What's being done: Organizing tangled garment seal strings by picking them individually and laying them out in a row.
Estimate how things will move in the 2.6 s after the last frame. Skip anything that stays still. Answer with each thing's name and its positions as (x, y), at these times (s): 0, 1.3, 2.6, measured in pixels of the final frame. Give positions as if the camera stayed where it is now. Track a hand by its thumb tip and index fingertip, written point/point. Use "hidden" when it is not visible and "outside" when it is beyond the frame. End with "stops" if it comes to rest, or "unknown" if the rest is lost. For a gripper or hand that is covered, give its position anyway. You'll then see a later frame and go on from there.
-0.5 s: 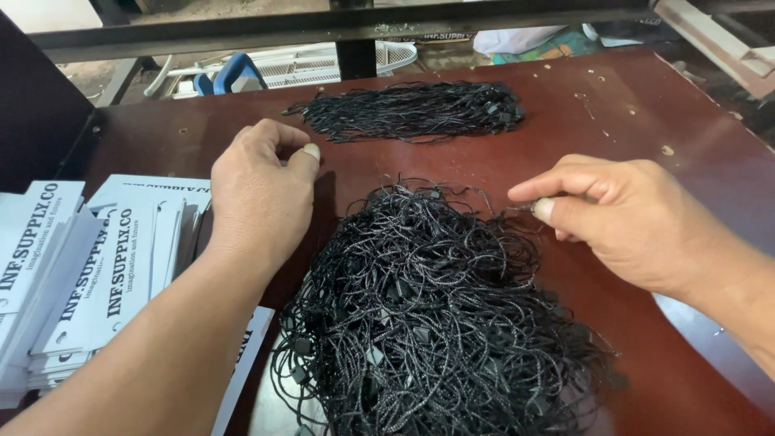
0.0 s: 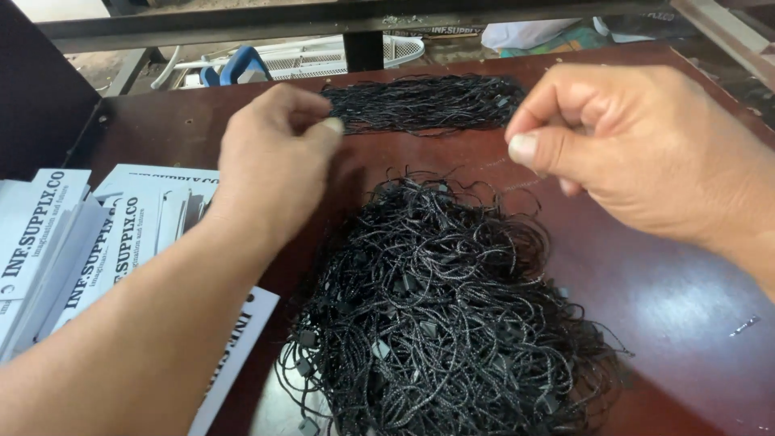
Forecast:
single black seal string: (499, 162) (493, 176) (509, 207)
white paper hang tag: (235, 354) (221, 301) (221, 295)
left hand: (336, 123)/(338, 112) (220, 311)/(189, 304) (208, 311)/(204, 297)
right hand: (519, 144)/(517, 155) (526, 178)/(514, 173) (534, 207)/(520, 209)

